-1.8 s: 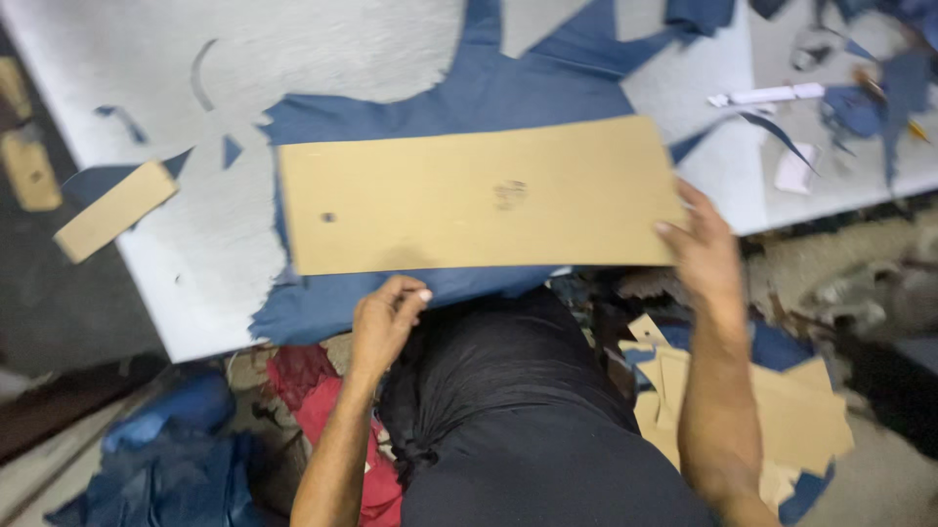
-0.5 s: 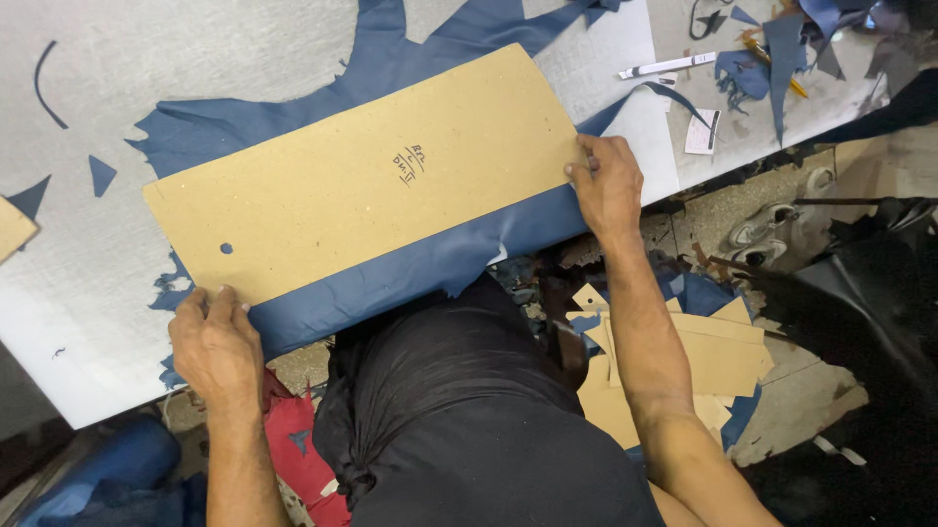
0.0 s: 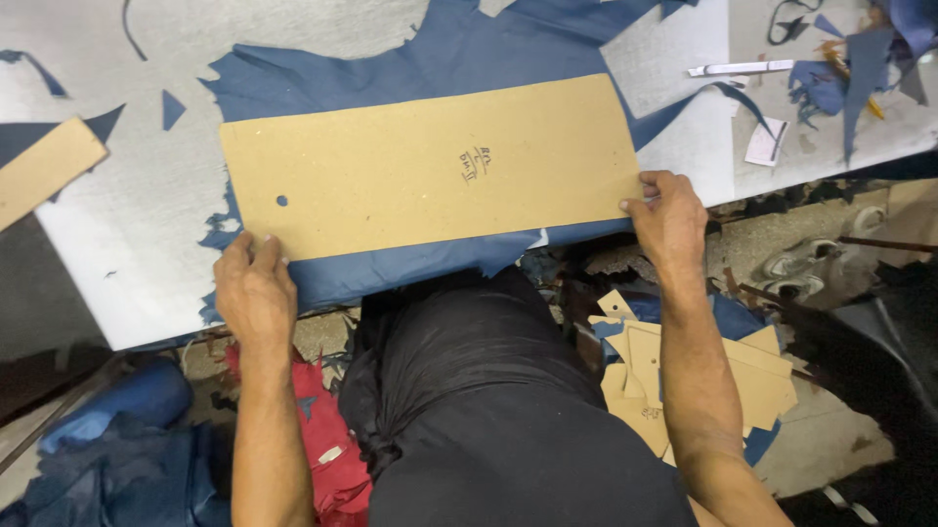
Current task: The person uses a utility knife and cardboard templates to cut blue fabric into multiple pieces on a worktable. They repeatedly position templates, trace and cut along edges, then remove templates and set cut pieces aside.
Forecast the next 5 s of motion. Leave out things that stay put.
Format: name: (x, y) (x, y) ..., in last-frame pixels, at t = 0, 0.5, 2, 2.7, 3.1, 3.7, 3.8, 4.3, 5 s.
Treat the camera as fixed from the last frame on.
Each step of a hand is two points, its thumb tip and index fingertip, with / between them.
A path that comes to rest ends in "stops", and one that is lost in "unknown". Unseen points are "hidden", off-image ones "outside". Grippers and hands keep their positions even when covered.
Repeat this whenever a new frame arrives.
large cardboard template: (432, 168) (441, 143) outside outside stops
smaller rectangular cardboard template: hidden hidden outside outside outside (621, 63) stops
large blue fabric sheet: (454, 73) (454, 73) (441, 156) (389, 172) (409, 128) (405, 144) (399, 154) (370, 102) (369, 97)
left hand: (278, 256)/(272, 235) (273, 232)/(255, 200) (48, 368)/(22, 351) (195, 240)/(164, 223) (229, 118)/(192, 107) (230, 111)/(205, 108) (228, 129)/(212, 133) (166, 65)/(148, 63) (212, 260)/(196, 278)
right hand: (628, 204)/(647, 178) (653, 166)/(671, 140) (422, 80)/(411, 30) outside (700, 56)/(698, 16) outside outside outside (666, 167)/(685, 168)

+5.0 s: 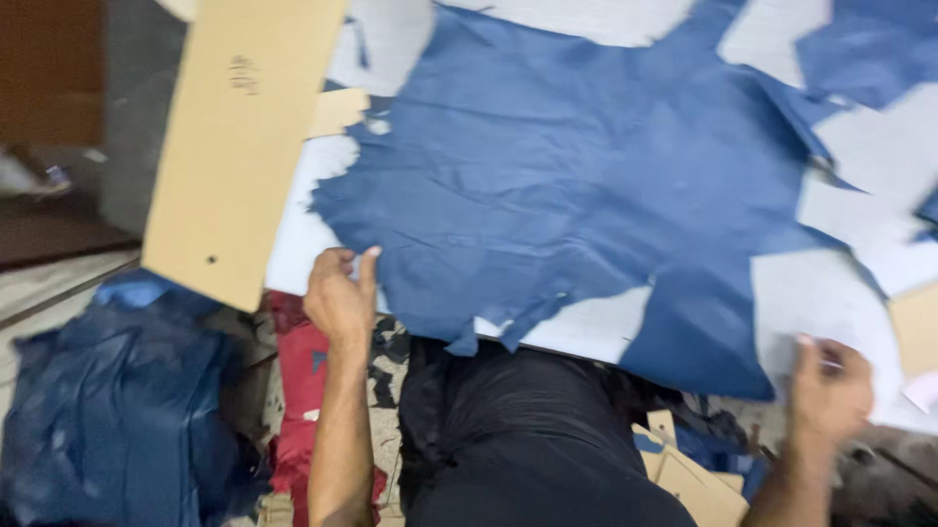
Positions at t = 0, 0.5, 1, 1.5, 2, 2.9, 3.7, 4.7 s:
smaller rectangular cardboard template: (917, 329) (917, 329) outside outside (796, 163) (736, 185) (887, 232) (711, 219)
large blue fabric sheet: (572, 176) (567, 156) (579, 186) (605, 189) (605, 189) (581, 183) (647, 126) (647, 126)
left hand: (366, 251)/(345, 260) (432, 207)/(417, 192) (740, 396)/(773, 326) (627, 190)/(613, 126) (668, 207)/(662, 130) (680, 232)/(680, 136) (476, 278)/(434, 222) (553, 245)/(563, 212)
right hand: (796, 339)/(812, 347) (775, 334)/(792, 338) (928, 333)/outside (845, 352)/(866, 320) (741, 258)/(751, 225) (827, 158)/(838, 134) (892, 303)/(884, 297) (735, 315)/(755, 285)

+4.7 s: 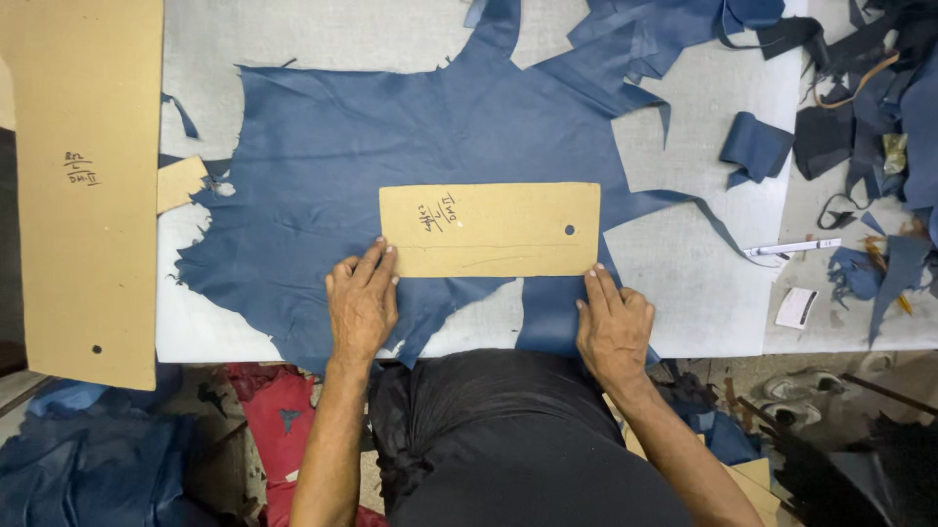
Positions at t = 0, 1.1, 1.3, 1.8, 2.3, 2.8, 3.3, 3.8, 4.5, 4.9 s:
smaller rectangular cardboard template: (491, 230) (496, 211) (502, 210) (503, 212) (498, 209) (500, 206) (465, 218) (467, 254) (445, 261) (440, 256)
silver utility knife: (793, 247) (793, 247) (793, 247) (793, 247) (793, 247) (793, 247) (793, 247) (830, 252) (352, 222) (365, 211)
left hand: (390, 279)/(387, 247) (376, 258)/(388, 234) (376, 262)/(388, 237) (386, 265)/(397, 238) (386, 263)/(396, 237) (386, 258)/(395, 235) (355, 267)/(357, 237) (476, 292)/(428, 239) (444, 295)/(409, 245) (448, 297)/(406, 241)
right hand: (579, 299)/(586, 268) (583, 289)/(592, 262) (584, 283)/(593, 258) (587, 281)/(598, 258) (586, 277)/(599, 255) (586, 281)/(598, 260) (632, 266)/(636, 244) (836, 263)/(826, 255) (374, 222)/(360, 210) (390, 211)/(376, 201)

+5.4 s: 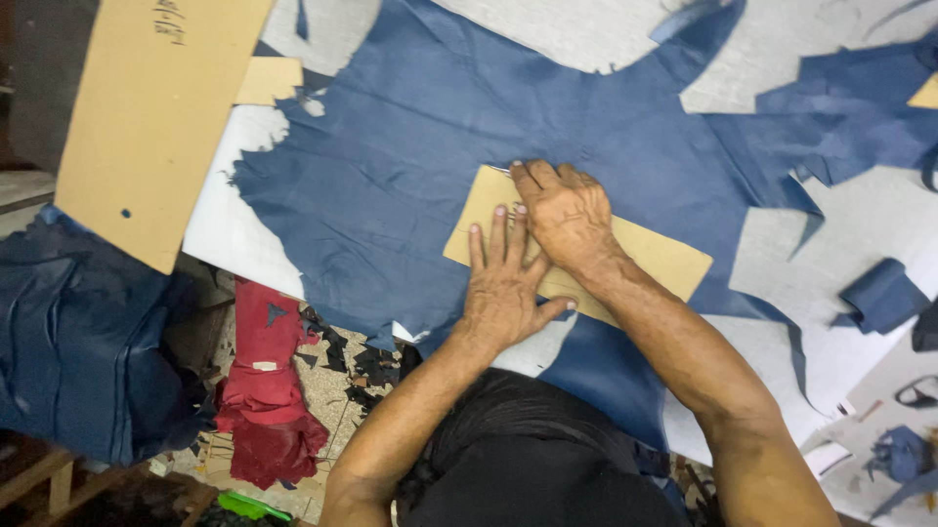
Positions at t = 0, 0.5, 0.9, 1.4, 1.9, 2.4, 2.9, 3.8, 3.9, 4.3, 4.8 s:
smaller rectangular cardboard template: (579, 256) (575, 248) (595, 237) (594, 213) (603, 231) (592, 230) (596, 206) (671, 53) outside outside outside
large blue fabric sheet: (506, 146) (506, 146) (506, 146) (506, 146) (506, 146) (506, 146) (506, 146) (506, 146) (506, 146) (506, 146) (526, 146)
silver utility knife: (506, 170) (727, 255) (721, 249) (680, 323) (493, 200) (455, 259) (494, 239) (673, 290) (664, 277) (663, 278) (512, 262)
rectangular blue fabric piece: hidden hidden hidden hidden hidden hidden hidden (563, 207) (577, 215) (586, 235) (619, 262)
left hand: (573, 304)/(551, 232) (568, 297)/(552, 215) (589, 284)/(592, 203) (552, 221)/(582, 191) (577, 194)/(598, 207) (571, 196)/(593, 207) (527, 172)/(605, 185) (475, 80)/(500, 68) (423, 3)/outside (422, 100)/(416, 48) (489, 177)/(502, 171)
right hand: (524, 204)/(517, 167) (749, 275)/(736, 252) (716, 261)/(719, 254) (659, 331)/(667, 326) (490, 203)/(496, 200) (460, 267)/(467, 264) (506, 264)/(495, 239) (646, 289)/(670, 289) (639, 276)/(659, 286) (646, 288)/(674, 287) (524, 274)/(523, 264)

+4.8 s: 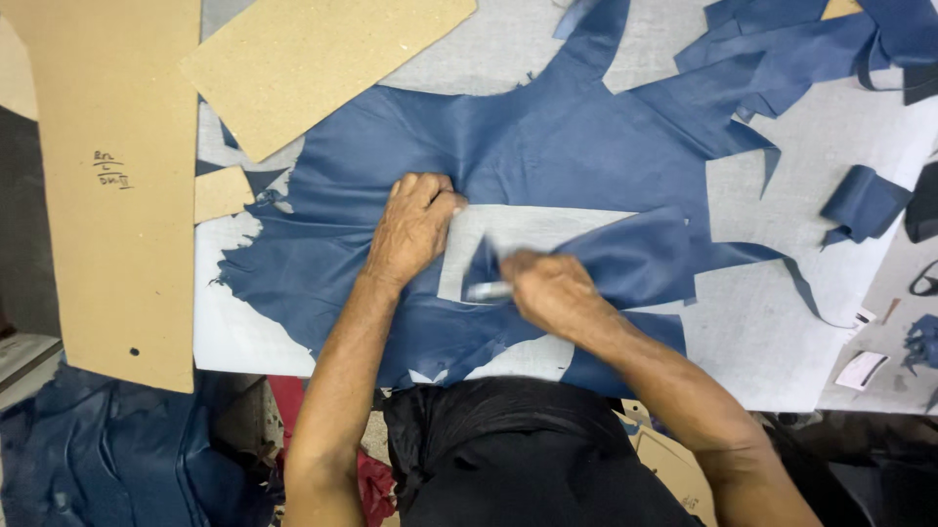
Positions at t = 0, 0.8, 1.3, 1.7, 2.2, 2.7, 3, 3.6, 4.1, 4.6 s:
smaller rectangular cardboard template: (325, 51) (325, 51) (325, 51) (325, 51) (325, 51) (325, 51) (325, 51) (325, 51) (328, 26) (389, 145)
large blue fabric sheet: (484, 168) (386, 193) (404, 195) (439, 195) (485, 203) (478, 239) (460, 220) (538, 250) (501, 257) (501, 257)
silver utility knife: (491, 290) (693, 299) (710, 235) (725, 180) (771, 257) (729, 318) (788, 271) (842, 256) stops
rectangular blue fabric piece: (601, 261) hidden hidden hidden hidden hidden hidden outside stops
irregular blue fabric offcut: hidden (625, 317) (848, 289) (925, 284) stops
left hand: (451, 211)/(462, 204) (264, 286)/(242, 292) (255, 359)/(240, 371) (300, 357)/(285, 361) (479, 388)/(473, 385) (494, 267)/(470, 220) (672, 302)/(671, 224) (501, 259)/(510, 196) (318, 94)/(253, 9) (454, 222)/(452, 197)
right hand: (509, 295)/(507, 284) (668, 302)/(695, 302) (808, 294)/(839, 291) (705, 205)/(729, 161) (762, 277)/(778, 280) (728, 331)/(734, 324) (771, 291)/(794, 276) (538, 276)/(549, 218) (541, 184)/(595, 128) (557, 229)/(587, 175)

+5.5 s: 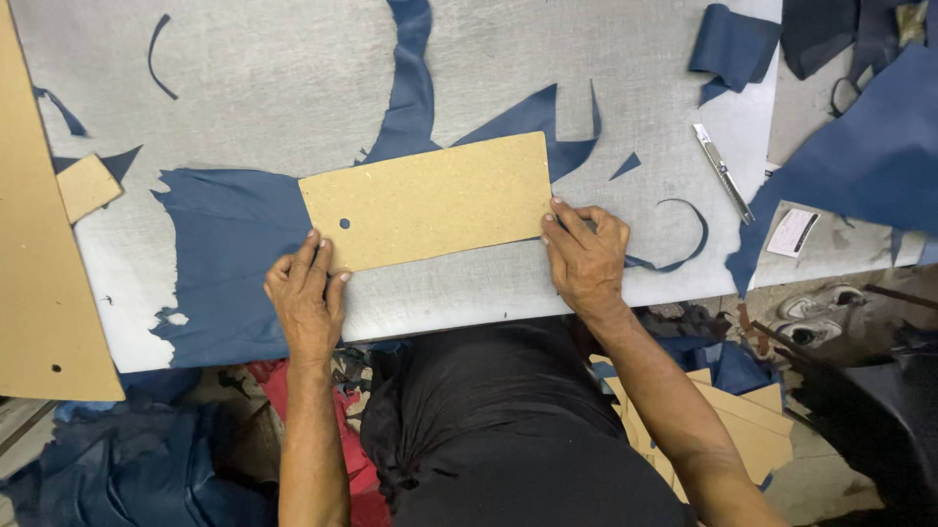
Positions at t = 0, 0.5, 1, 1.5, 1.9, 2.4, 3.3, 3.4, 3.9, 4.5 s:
smaller rectangular cardboard template: (428, 201) (384, 239) (359, 263) (367, 255) (356, 238) (407, 223) (400, 203) (397, 204) (398, 204) (364, 208)
large blue fabric sheet: (264, 242) (264, 242) (262, 287) (234, 284) (228, 267) (257, 249) (232, 237) stops
left hand: (349, 279)/(327, 247) (383, 290)/(348, 254) (436, 286)/(405, 243) (421, 281)/(401, 236) (436, 259)/(395, 210) (442, 258)/(399, 207) (342, 264)/(323, 228) (319, 280)/(301, 252) (327, 276)/(310, 255) (321, 266)/(309, 246)
right hand: (544, 241)/(547, 219) (505, 240)/(502, 219) (338, 236)/(351, 220) (325, 205)/(330, 192) (417, 178)/(413, 152) (430, 164)/(430, 159) (535, 236)/(537, 221) (534, 236)/(534, 223) (530, 238)/(533, 224) (396, 338)/(388, 315)

